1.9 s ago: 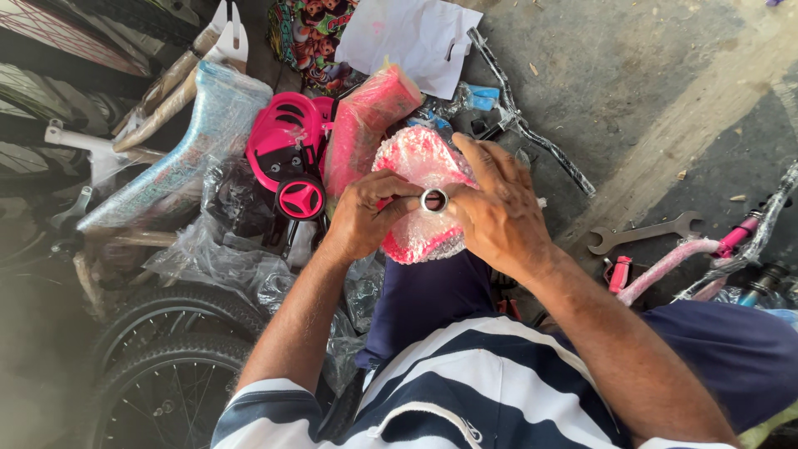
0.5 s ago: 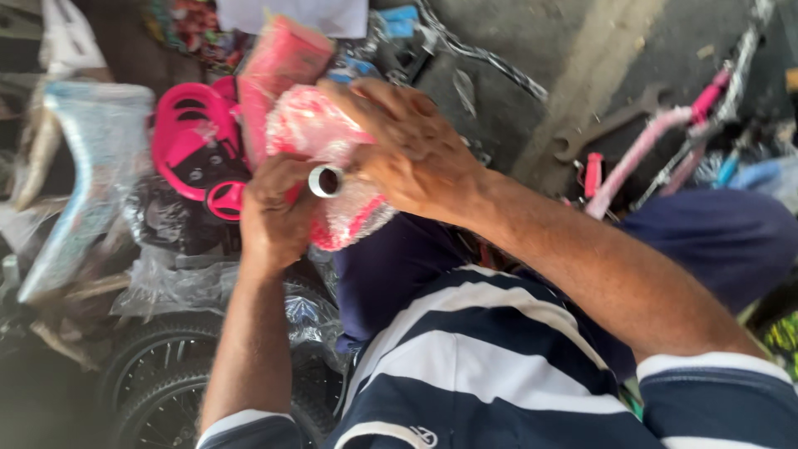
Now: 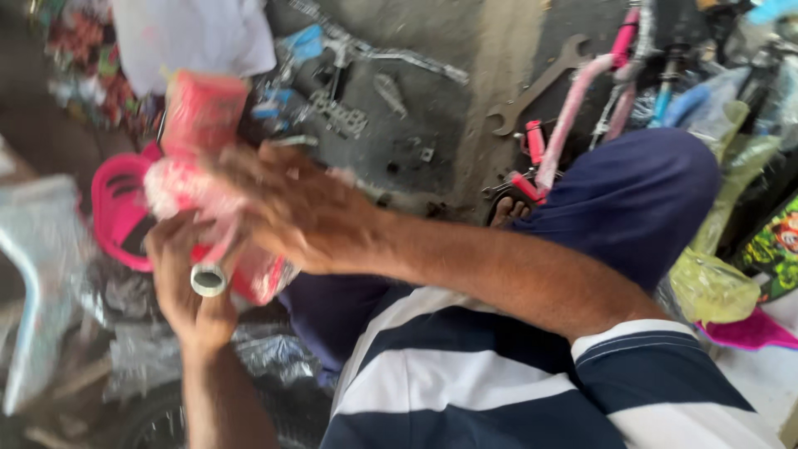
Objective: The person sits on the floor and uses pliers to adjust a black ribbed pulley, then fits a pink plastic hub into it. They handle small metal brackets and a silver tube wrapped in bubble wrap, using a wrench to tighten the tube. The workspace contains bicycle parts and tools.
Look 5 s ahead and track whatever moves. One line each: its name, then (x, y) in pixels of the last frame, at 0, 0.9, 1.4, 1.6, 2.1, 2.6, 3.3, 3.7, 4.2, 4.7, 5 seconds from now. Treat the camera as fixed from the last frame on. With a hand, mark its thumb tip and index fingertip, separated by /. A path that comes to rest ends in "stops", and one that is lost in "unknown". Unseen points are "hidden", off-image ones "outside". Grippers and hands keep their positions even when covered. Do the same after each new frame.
pink bubble-wrapped bicycle saddle with silver post: (222, 227) (192, 275) (149, 319) (156, 320) (174, 302) (181, 273) (174, 280) (175, 269) (150, 267) (305, 188) (422, 177)
red-handled pliers: hidden (436, 217) (434, 215) (421, 189) (415, 219) (413, 218) (413, 218) (413, 218) (413, 218) (413, 218) hidden
left hand: (234, 252)/(217, 222) (215, 297)/(203, 291) (192, 328)/(102, 344) (195, 320)/(110, 342) (197, 318)/(187, 325) (211, 284)/(196, 297) (198, 271)/(164, 283) (199, 271)/(161, 281) (196, 270)/(153, 275) (328, 220)/(302, 187) (439, 206)/(416, 158)
right hand: (237, 231)/(207, 214) (419, 187)/(423, 182) (425, 216)/(437, 207) (415, 189)/(427, 180) (405, 216)/(411, 197) (492, 175)/(496, 129) (538, 174)/(547, 156) (544, 185)/(548, 168) (534, 167)/(538, 149) (561, 173)/(569, 176) (600, 150)/(603, 152)

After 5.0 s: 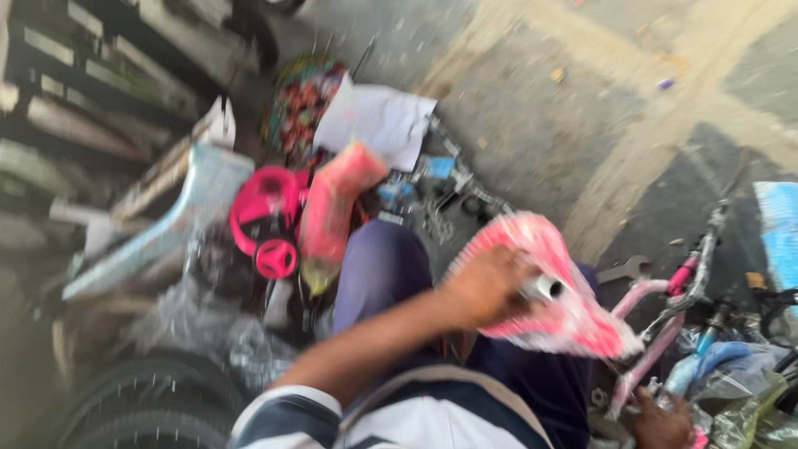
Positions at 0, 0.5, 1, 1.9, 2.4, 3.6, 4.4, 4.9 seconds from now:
pink bubble-wrapped bicycle saddle with silver post: (539, 287) (579, 323) (560, 313) (559, 315) (566, 318) (561, 312) stops
small silver wrench: hidden (724, 395) (622, 372) (626, 359) (699, 384) (633, 340) (621, 330) (629, 332)
left hand: (537, 313)/(543, 273) (575, 344)/(579, 296) (559, 341)/(561, 307) (559, 344)/(563, 312) (564, 347)/(563, 312) (560, 343)/(565, 308) stops
right hand: (656, 400)/(657, 406) (732, 400)/(727, 391) (615, 363)/(627, 354) (616, 336)/(624, 330) (679, 396)/(676, 355) (633, 331)/(633, 318) (625, 325)/(621, 318) (638, 331)/(633, 328)

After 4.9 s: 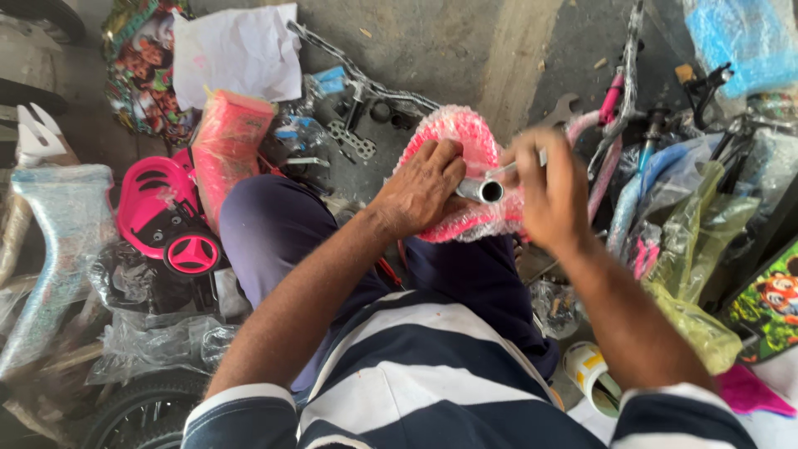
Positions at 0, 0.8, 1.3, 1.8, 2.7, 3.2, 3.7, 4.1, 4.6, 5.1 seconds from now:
pink bubble-wrapped bicycle saddle with silver post: (459, 175) (461, 177) (462, 178) (460, 180) (461, 180) (459, 180) (469, 177) (485, 195) (493, 208) (488, 221)
small silver wrench: (519, 163) (520, 162) (531, 182) (527, 211) (530, 209) (523, 207) (521, 209) (541, 184) hidden hidden
left hand: (470, 208)/(462, 171) (472, 209)/(462, 174) (472, 210)/(462, 171) (468, 213)/(462, 176) (467, 212)/(462, 173) (470, 211)/(460, 177) (480, 202)/(458, 175) (498, 225)/(479, 194) (500, 170)/(519, 127) (487, 204)/(482, 185)
right hand: (525, 157)/(521, 156) (519, 158)/(516, 158) (521, 173)/(516, 169) (516, 193)/(517, 187) (515, 191)/(516, 182) (518, 196)/(516, 187) (506, 195)/(513, 182) (509, 168)/(525, 140) (502, 183)/(520, 124) (495, 216)/(518, 193)

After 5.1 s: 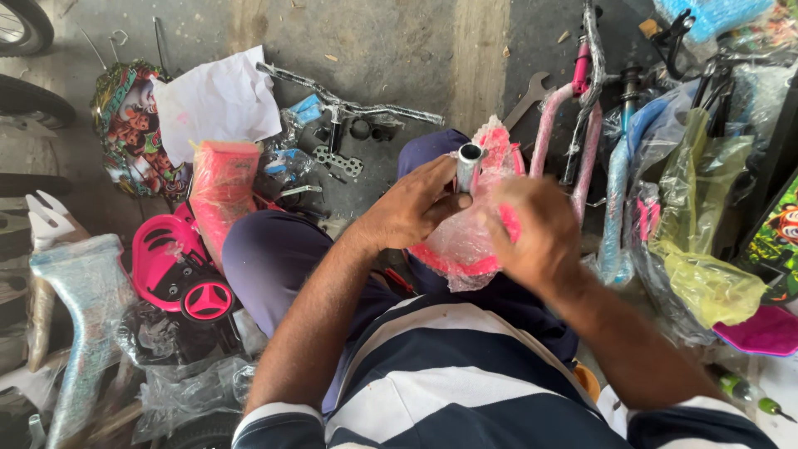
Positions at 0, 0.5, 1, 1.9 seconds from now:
pink bubble-wrapped bicycle saddle with silver post: (474, 218) (454, 206) (428, 228) (375, 202)
left hand: (470, 202)/(462, 183) (447, 217)/(439, 193) (407, 230)/(422, 215) (372, 215)/(356, 204)
right hand: (478, 213)/(493, 188) (457, 263)/(453, 232) (464, 254)/(448, 247) (462, 219)/(459, 203)

